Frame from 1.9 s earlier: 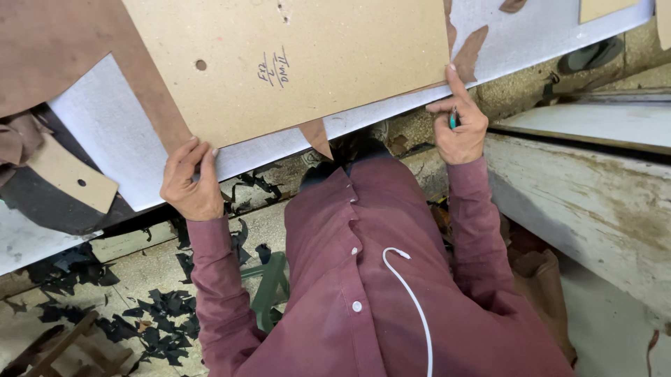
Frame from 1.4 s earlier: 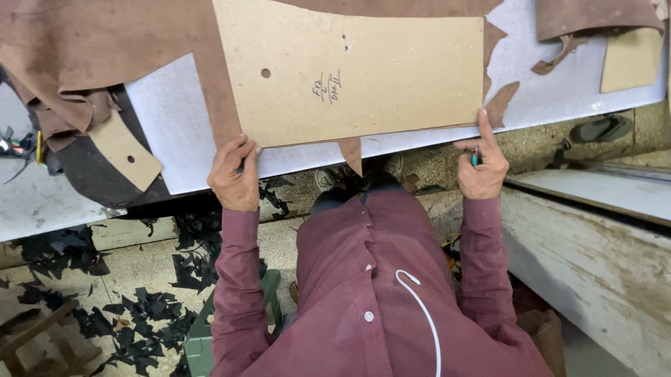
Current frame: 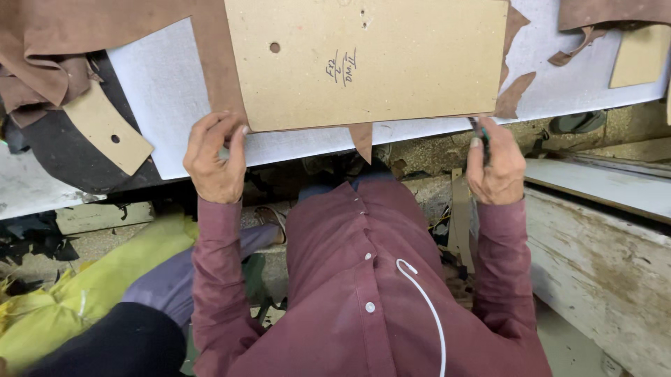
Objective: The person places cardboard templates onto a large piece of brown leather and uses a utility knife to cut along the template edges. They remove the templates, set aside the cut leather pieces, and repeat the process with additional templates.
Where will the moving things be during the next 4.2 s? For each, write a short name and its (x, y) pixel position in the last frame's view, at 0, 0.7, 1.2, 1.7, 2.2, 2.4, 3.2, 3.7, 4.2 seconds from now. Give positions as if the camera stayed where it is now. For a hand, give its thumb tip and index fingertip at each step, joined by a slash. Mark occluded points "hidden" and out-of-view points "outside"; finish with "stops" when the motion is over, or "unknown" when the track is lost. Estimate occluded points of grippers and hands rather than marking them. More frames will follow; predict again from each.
large cardboard template: (367, 58) (378, 56) (376, 56) (348, 55) (339, 56) (327, 59) (335, 60) (326, 59) (326, 59)
teal utility knife: (483, 138) (285, 139) (508, 126) (487, 124) (484, 129) (482, 128) (468, 133) (432, 116) (385, 108)
left hand: (242, 129)/(238, 118) (275, 116)/(299, 39) (274, 134)/(268, 116) (247, 133)/(240, 120) (234, 136)/(229, 124) (230, 134)/(223, 120) (220, 139)/(212, 127) (183, 69)/(160, 42) (122, 14)/outside
right hand: (481, 138)/(485, 117) (317, 151)/(296, 135) (486, 117)/(513, 94) (469, 114)/(484, 99) (471, 118)/(481, 106) (463, 118)/(472, 108) (455, 124)/(462, 114) (426, 119)/(437, 103) (380, 117)/(389, 104)

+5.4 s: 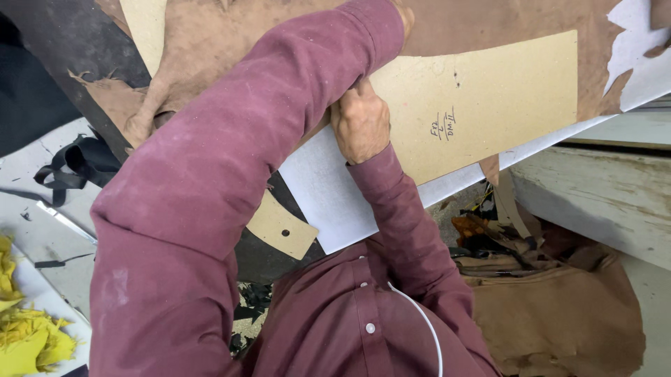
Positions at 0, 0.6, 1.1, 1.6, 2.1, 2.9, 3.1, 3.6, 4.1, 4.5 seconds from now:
teal utility knife: hidden (386, 235) (406, 213) (468, 174) (502, 189) (432, 193) (452, 184) (618, 121) (581, 124) (548, 44)
right hand: (334, 98)/(343, 90) (393, 254)/(395, 238) (411, 222)/(412, 213) (459, 165)/(470, 163) (494, 194)/(506, 172) (383, 212)/(373, 195) (407, 204)/(398, 186) (558, 135)/(550, 124) (569, 124)/(579, 111) (548, 52)/(558, 34)

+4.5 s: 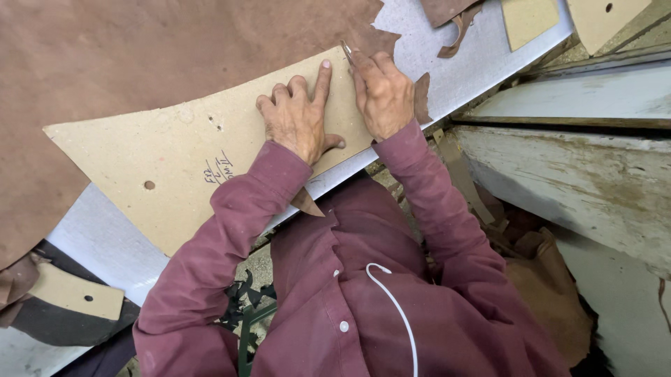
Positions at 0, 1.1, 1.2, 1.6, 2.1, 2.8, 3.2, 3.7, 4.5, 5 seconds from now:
large cardboard template: (215, 152) (215, 152) (215, 152) (215, 152) (215, 152) (215, 152) (229, 148) (285, 147) (420, 19) outside
teal utility knife: (351, 59) (358, 119) (300, 120) (82, 109) (209, 102) (447, 27) (393, 75) (446, 137) (462, 141) (469, 135)
cut brown leather panel: hidden hidden hidden hidden hidden hidden hidden (124, 155) (224, 156) (214, 137)
left hand: (343, 148)/(325, 62) (266, 153)/(207, 110) (225, 154)/(142, 123) (239, 156)/(143, 121) (236, 177)/(139, 138) (204, 199)/(99, 158) (192, 201)/(107, 186) (219, 208)/(156, 193) (109, 187)/(102, 197) (110, 218)/(128, 216)
right hand: (356, 66)/(356, 47) (356, 122)/(355, 110) (292, 119)/(286, 110) (107, 107)/(82, 101) (144, 129)/(115, 111) (385, 56)/(367, 46) (378, 74)/(383, 46) (414, 140)/(416, 123) (479, 75)/(480, 90) (476, 73)/(479, 78)

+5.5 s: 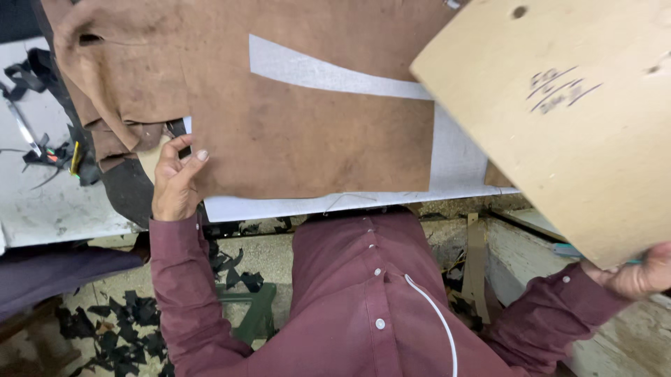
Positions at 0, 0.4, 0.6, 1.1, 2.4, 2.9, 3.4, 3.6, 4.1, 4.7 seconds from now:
large cardboard template: (566, 120) (339, 143) (339, 138) outside (527, 48) stops
teal utility knife: (571, 251) (466, 179) (472, 172) (598, 78) (539, 264) (658, 214) (515, 173) (507, 162) (626, 134) (510, 158)
cut brown leather panel: (309, 141) (206, 121) (203, 101) (310, 140) (314, 144) stops
speckled brown leather panel: hidden hidden hidden hidden (447, 171) (505, 212) (417, 113) (416, 109) (476, 82) (386, 93)
left hand: (201, 159)/(192, 142) (220, 128)/(232, 126) (223, 126)/(238, 121) (234, 137)/(232, 132) (430, 227)/(413, 165) (382, 207)/(390, 192) (360, 166)/(345, 133) (350, 144)/(348, 140) (293, 142)/(305, 122) (314, 165)/(284, 126)
right hand: (654, 245)/(628, 220) (446, 168)/(443, 160) (453, 162)/(452, 151) (581, 55)/(618, 37) (506, 222)/(514, 217) (613, 193)/(614, 185) (491, 157)/(513, 152) (488, 149)/(498, 149) (628, 82)/(622, 79) (487, 141)/(507, 141)

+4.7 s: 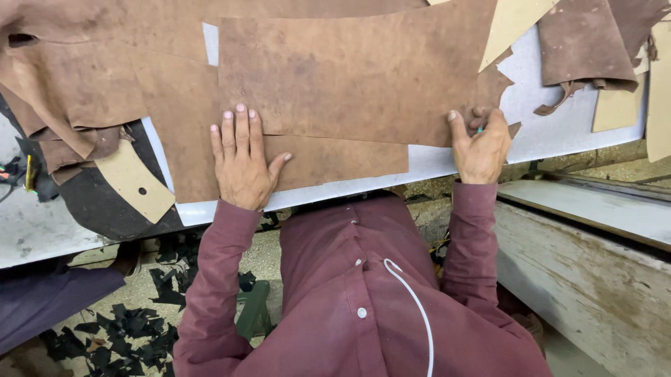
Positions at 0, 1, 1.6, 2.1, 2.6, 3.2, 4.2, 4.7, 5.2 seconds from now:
teal utility knife: (479, 131) hidden (380, 156) (399, 164) (417, 140) (419, 137) (320, 139) (319, 156) (435, 143)
cut brown leather panel: (294, 160) (294, 160) (294, 160) (294, 160) (300, 72) (235, 184) (92, 39) (121, 25) (244, 160)
speckled brown leather panel: (351, 75) hidden (323, 112) (274, 143) (274, 139) (290, 128) (224, 141) (214, 126) (294, 133)
left hand: (287, 156)/(250, 118) (310, 208)/(304, 177) (230, 160)/(216, 130) (185, 174)/(166, 155) (184, 160)/(175, 160) (191, 154)/(179, 149) (184, 152)/(171, 148) (271, 185)/(269, 159) (211, 142)/(188, 142)

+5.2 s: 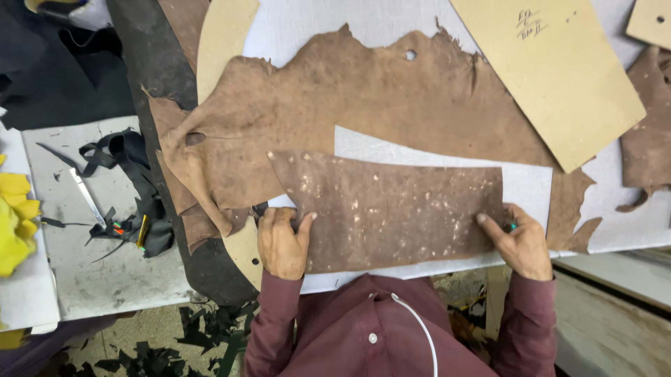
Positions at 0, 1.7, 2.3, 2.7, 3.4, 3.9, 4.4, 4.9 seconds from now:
teal utility knife: (513, 225) (445, 126) (431, 114) (354, 62) (430, 9) (440, 68) (450, 122) (392, 230)
speckled brown leather panel: (388, 212) outside stops
bundle of brown leather strips: hidden outside outside outside (346, 23) outside outside outside
left hand: (312, 216)/(293, 215) outside unknown
right hand: (486, 218)/(498, 211) (415, 117)/(420, 100) (397, 106)/(398, 90) outside/(324, 17) outside unknown

